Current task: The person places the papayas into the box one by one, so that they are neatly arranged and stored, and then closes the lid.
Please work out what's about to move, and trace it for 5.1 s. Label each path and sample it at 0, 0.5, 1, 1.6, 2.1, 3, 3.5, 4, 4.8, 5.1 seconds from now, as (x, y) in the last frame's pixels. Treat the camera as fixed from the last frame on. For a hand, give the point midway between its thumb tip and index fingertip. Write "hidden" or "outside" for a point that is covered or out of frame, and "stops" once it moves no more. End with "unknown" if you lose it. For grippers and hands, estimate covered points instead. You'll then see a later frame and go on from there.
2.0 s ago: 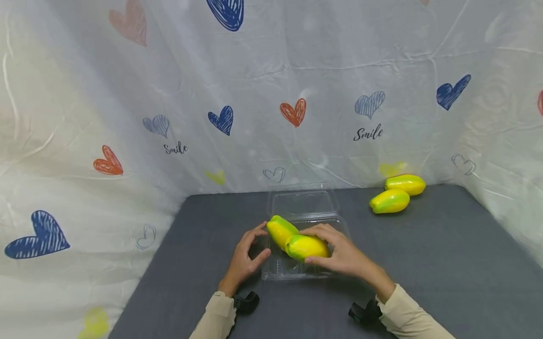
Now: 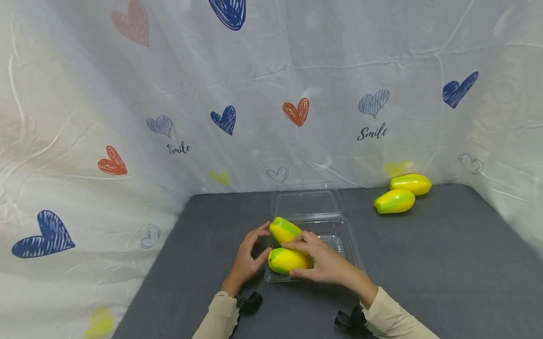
right hand: (283, 260) (283, 260) (284, 258) (289, 255) (292, 251) (300, 248) (303, 247) (308, 243) (313, 240) (315, 239)

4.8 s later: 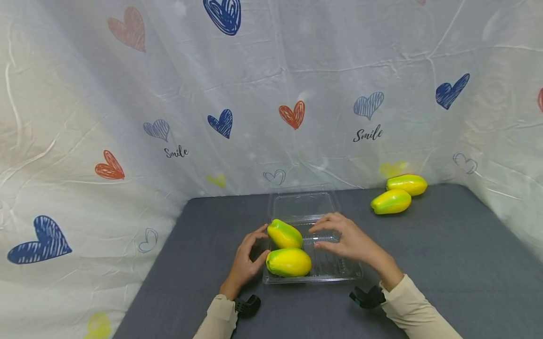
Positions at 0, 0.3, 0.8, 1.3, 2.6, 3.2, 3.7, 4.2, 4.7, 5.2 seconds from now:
right hand: (310, 241) (312, 240) (315, 238) (319, 234) (331, 226) (335, 223) (341, 220) (344, 218) (350, 213) (357, 211)

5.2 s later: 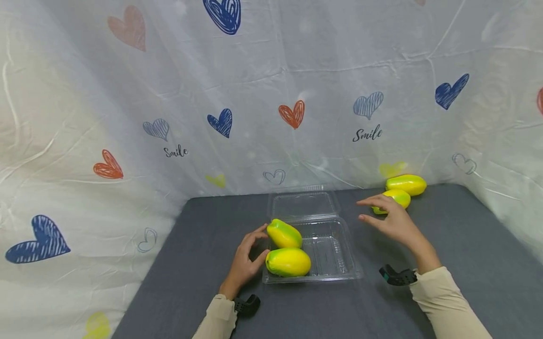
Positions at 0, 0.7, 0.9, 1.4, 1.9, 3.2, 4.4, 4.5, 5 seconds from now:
right hand: (357, 211) (363, 209) (366, 207) (371, 207) (377, 205) (387, 205) (390, 199) stops

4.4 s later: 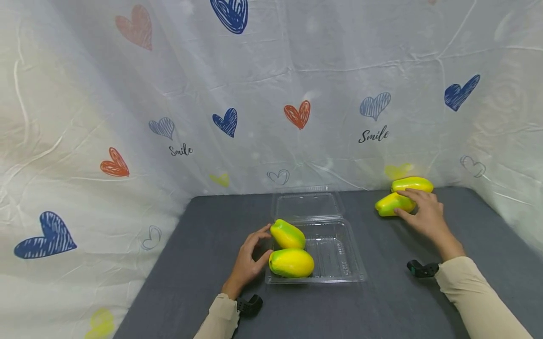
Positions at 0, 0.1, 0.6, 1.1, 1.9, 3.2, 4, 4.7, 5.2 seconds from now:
right hand: (396, 201) (396, 202) (397, 201) (393, 201) (393, 203) (393, 207) (394, 206) (386, 205) (383, 205)

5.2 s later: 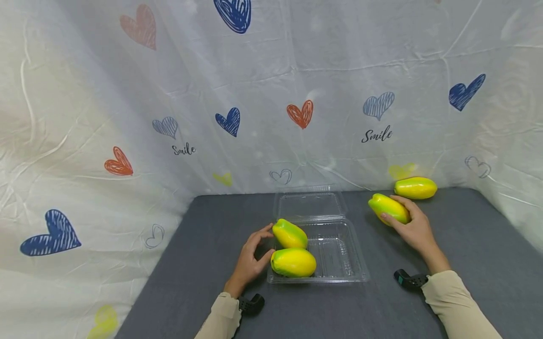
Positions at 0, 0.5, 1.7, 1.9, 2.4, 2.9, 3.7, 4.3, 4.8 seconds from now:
yellow-green papaya: (389, 209) (388, 209) (383, 207) (381, 208) (375, 209) (373, 208) (365, 209) (356, 212) (340, 219)
right hand: (386, 205) (386, 205) (381, 205) (379, 205) (372, 207) (370, 206) (363, 207) (356, 208) (339, 215)

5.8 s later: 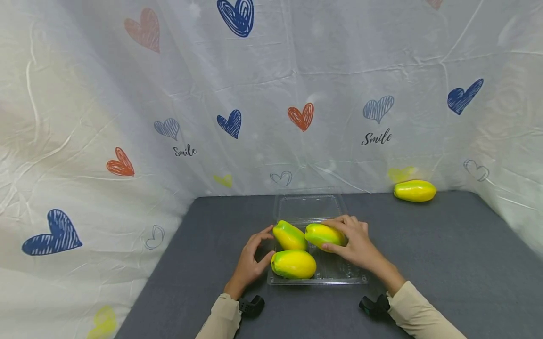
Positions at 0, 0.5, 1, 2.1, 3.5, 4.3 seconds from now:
right hand: (321, 235) (321, 235) (321, 234) (340, 219) (373, 210) (401, 193)

